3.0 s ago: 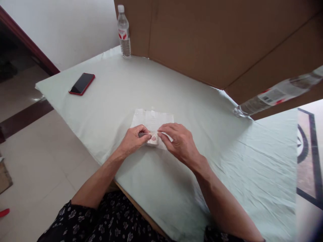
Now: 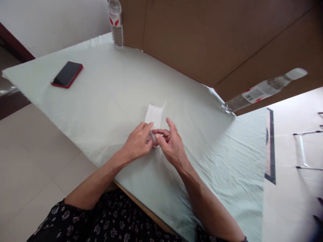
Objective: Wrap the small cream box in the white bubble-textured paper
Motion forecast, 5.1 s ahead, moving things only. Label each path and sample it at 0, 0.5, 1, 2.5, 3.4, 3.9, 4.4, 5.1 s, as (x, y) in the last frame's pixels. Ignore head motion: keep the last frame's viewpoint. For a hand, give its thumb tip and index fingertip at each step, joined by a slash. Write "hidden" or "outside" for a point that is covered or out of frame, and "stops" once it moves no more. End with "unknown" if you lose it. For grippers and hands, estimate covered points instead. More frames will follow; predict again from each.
small cream box: hidden hidden hidden (153, 139) (153, 132) (150, 130) (153, 131) (154, 132)
white bubble-textured wrapping sheet: (155, 121) (153, 120) (152, 123) (152, 137) (152, 129) (150, 128) (153, 129) (154, 130)
left hand: (151, 138)/(155, 125) (151, 136)/(155, 126) (151, 136)/(155, 129) (143, 143)/(149, 132) (150, 126)/(142, 112) (148, 125)/(144, 111) (150, 126)/(146, 113) (151, 127)/(150, 113)
right hand: (156, 135)/(165, 117) (159, 139)/(157, 118) (153, 120)/(157, 118) (155, 141)/(151, 135) (155, 121)/(158, 126) (151, 118)/(153, 122) (155, 118)/(154, 121) (156, 116)/(156, 118)

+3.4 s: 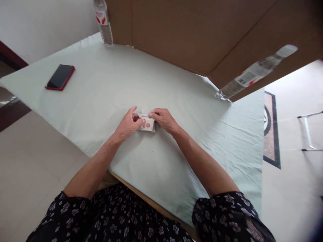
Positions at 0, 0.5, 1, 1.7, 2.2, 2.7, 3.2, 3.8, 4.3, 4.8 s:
left hand: (144, 119)/(136, 107) (142, 118)/(137, 106) (144, 120)/(140, 107) (145, 120)/(143, 108) (145, 118)/(145, 111) (143, 117)/(144, 111) (143, 117)/(143, 111) (139, 116)/(140, 110) (146, 125)/(144, 112) (149, 132)/(148, 109)
right hand: (148, 113)/(152, 119) (144, 111)/(147, 115) (148, 111)/(147, 114) (149, 109)/(149, 111) (149, 116)/(148, 118) (151, 121)/(149, 122) (150, 126)/(147, 120) (153, 124)/(151, 116) (149, 118)/(147, 120) (157, 99)/(156, 104)

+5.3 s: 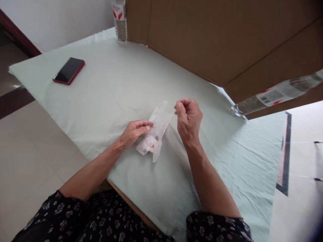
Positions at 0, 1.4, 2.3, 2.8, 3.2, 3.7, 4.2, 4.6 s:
small cream box: (149, 143) (149, 143) (154, 132) (208, 139) stops
left hand: (152, 127)/(153, 126) (133, 118)/(134, 111) (145, 139)/(151, 127) (147, 147)/(148, 125) (148, 149)/(148, 126) (144, 137)/(141, 114) (139, 139)/(134, 119) (137, 135)/(133, 118)
right hand: (174, 103)/(173, 108) (176, 118)/(175, 115) (155, 140)/(156, 126) (203, 139)/(217, 131) (154, 141)/(157, 125) (150, 140)/(155, 123) (157, 133)/(158, 120) (162, 129)/(161, 120)

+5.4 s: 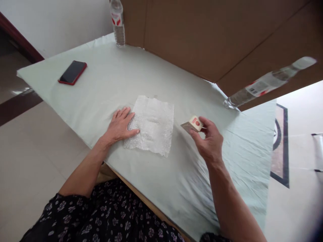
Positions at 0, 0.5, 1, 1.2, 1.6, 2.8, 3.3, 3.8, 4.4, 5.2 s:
small cream box: (193, 125) (152, 125) (152, 125) (152, 126) (152, 126) (153, 124) (152, 125) (151, 126) hidden hidden
white bubble-textured wrapping sheet: (151, 126) (151, 126) (151, 126) (151, 126) (151, 126) (154, 114) (153, 114) (152, 115) stops
left hand: (138, 131)/(134, 115) (138, 131)/(134, 115) (138, 131)/(134, 115) (137, 131)/(133, 115) (137, 131)/(134, 115) (147, 122)/(146, 123) (150, 122)/(146, 124) (148, 122)/(145, 125) (143, 122)/(142, 123) (138, 123)/(133, 122)
right hand: (188, 129)/(195, 118) (153, 131)/(152, 117) (153, 131)/(152, 117) (153, 132)/(152, 117) (153, 131)/(152, 117) (160, 128)/(160, 118) (157, 123)/(161, 125) (160, 122)/(162, 124) (150, 132)/(145, 127) (147, 129)/(144, 127)

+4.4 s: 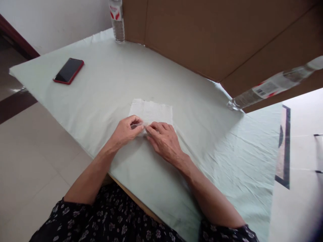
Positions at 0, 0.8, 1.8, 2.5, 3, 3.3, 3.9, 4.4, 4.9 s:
white bubble-textured wrapping sheet: (151, 117) (150, 118) (155, 117) (158, 118) (159, 121) (159, 120) (156, 117) (153, 116) (154, 118)
left hand: (143, 125)/(142, 126) (137, 126)/(132, 124) (138, 123)/(135, 125) (147, 130)/(152, 129) (149, 130)/(154, 129) (150, 129)/(154, 129) (150, 130)/(154, 128) (151, 130)/(153, 121) (151, 129)/(156, 123)
right hand: (150, 135)/(145, 130) (147, 132)/(144, 129) (148, 132)/(145, 130) (163, 130)/(158, 129) (165, 130)/(172, 121) (162, 127)/(171, 114) (156, 122)/(165, 109) (156, 137)/(154, 117) (165, 124)/(160, 112)

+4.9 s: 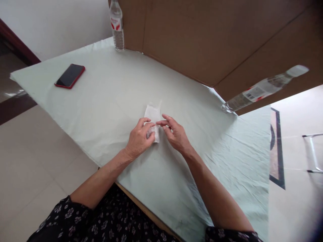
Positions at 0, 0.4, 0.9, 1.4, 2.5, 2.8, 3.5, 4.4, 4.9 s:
small cream box: hidden hidden hidden (153, 137) (152, 133) (153, 134) (151, 137) (149, 133) (147, 131)
white bubble-textured wrapping sheet: (153, 121) (152, 121) (151, 120) (154, 131) (153, 130) (153, 131) (151, 133) (149, 133) (147, 130)
left hand: (151, 132)/(155, 126) (150, 131)/(157, 129) (150, 131)/(156, 128) (152, 134)/(150, 119) (152, 136)/(154, 126) (154, 137)/(156, 128) (153, 137)/(155, 126) (148, 130)/(148, 125) (146, 130)/(148, 125)
right hand: (163, 127)/(159, 115) (162, 121)/(161, 114) (151, 115)/(155, 116) (155, 130)/(151, 130) (153, 136)/(151, 128) (154, 136)/(152, 129) (150, 120)/(150, 124) (150, 126)/(146, 128) (149, 129)/(145, 129)

